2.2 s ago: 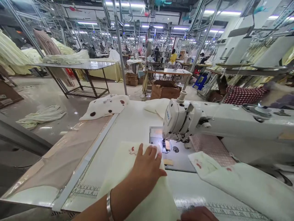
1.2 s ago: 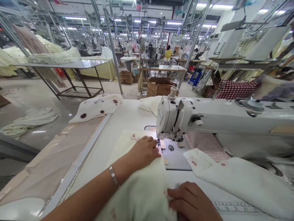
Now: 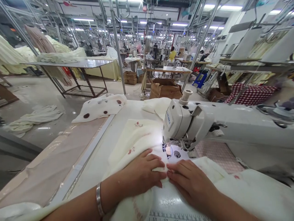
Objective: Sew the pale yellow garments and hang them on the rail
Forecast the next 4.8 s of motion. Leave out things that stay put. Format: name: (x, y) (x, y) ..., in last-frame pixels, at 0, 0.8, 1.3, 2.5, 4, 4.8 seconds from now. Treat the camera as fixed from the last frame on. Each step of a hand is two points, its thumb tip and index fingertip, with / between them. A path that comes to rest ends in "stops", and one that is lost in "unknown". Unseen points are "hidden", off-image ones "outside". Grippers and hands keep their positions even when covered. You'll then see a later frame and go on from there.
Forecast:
pale yellow printed garment: (131, 157) (132, 153) (121, 200) outside (127, 205) (132, 201)
left hand: (165, 185)/(166, 178) (160, 148)/(161, 149) (158, 188)/(157, 188) unknown
right hand: (174, 177)/(167, 174) (170, 159)/(165, 156) outside outside/(173, 205) outside/(152, 220) outside/(161, 220)

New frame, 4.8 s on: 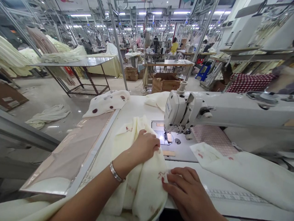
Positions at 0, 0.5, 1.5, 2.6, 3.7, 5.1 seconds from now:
pale yellow printed garment: (140, 175) (140, 175) (136, 147) (144, 157) (109, 161) (111, 156)
left hand: (157, 146)/(157, 149) (155, 143)/(156, 147) (166, 150)/(168, 146) unknown
right hand: (172, 188)/(164, 187) (172, 184)/(164, 185) (174, 166)/(167, 164) (116, 182)/(108, 163) (163, 183)/(162, 163) (168, 163)/(166, 154)

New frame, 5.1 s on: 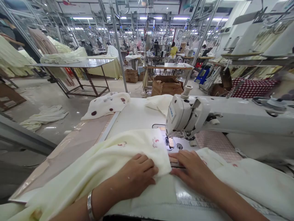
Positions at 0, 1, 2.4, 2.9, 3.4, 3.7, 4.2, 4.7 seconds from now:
pale yellow printed garment: (110, 163) (112, 167) (118, 151) (117, 150) (147, 172) (152, 179) (152, 181) (153, 189)
left hand: (155, 181)/(155, 176) (168, 184)/(168, 173) (166, 154)/(166, 148) (160, 146)/(160, 144) (177, 203)/(184, 195) (165, 168)/(167, 155) (165, 165)/(168, 157) (166, 165)/(169, 153)
right hand: (170, 171)/(168, 161) (180, 159)/(181, 164) unknown

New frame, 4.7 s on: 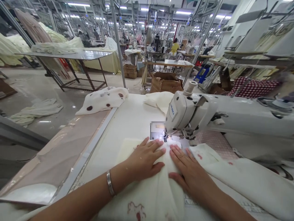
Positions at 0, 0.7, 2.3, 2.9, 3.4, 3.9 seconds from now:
pale yellow printed garment: (149, 187) (148, 172) hidden (26, 184) outside (24, 205)
left hand: (163, 164)/(167, 151) (164, 152)/(163, 138) unknown
right hand: (170, 172)/(168, 151) (171, 158)/(170, 139) (177, 144)/(172, 138) unknown

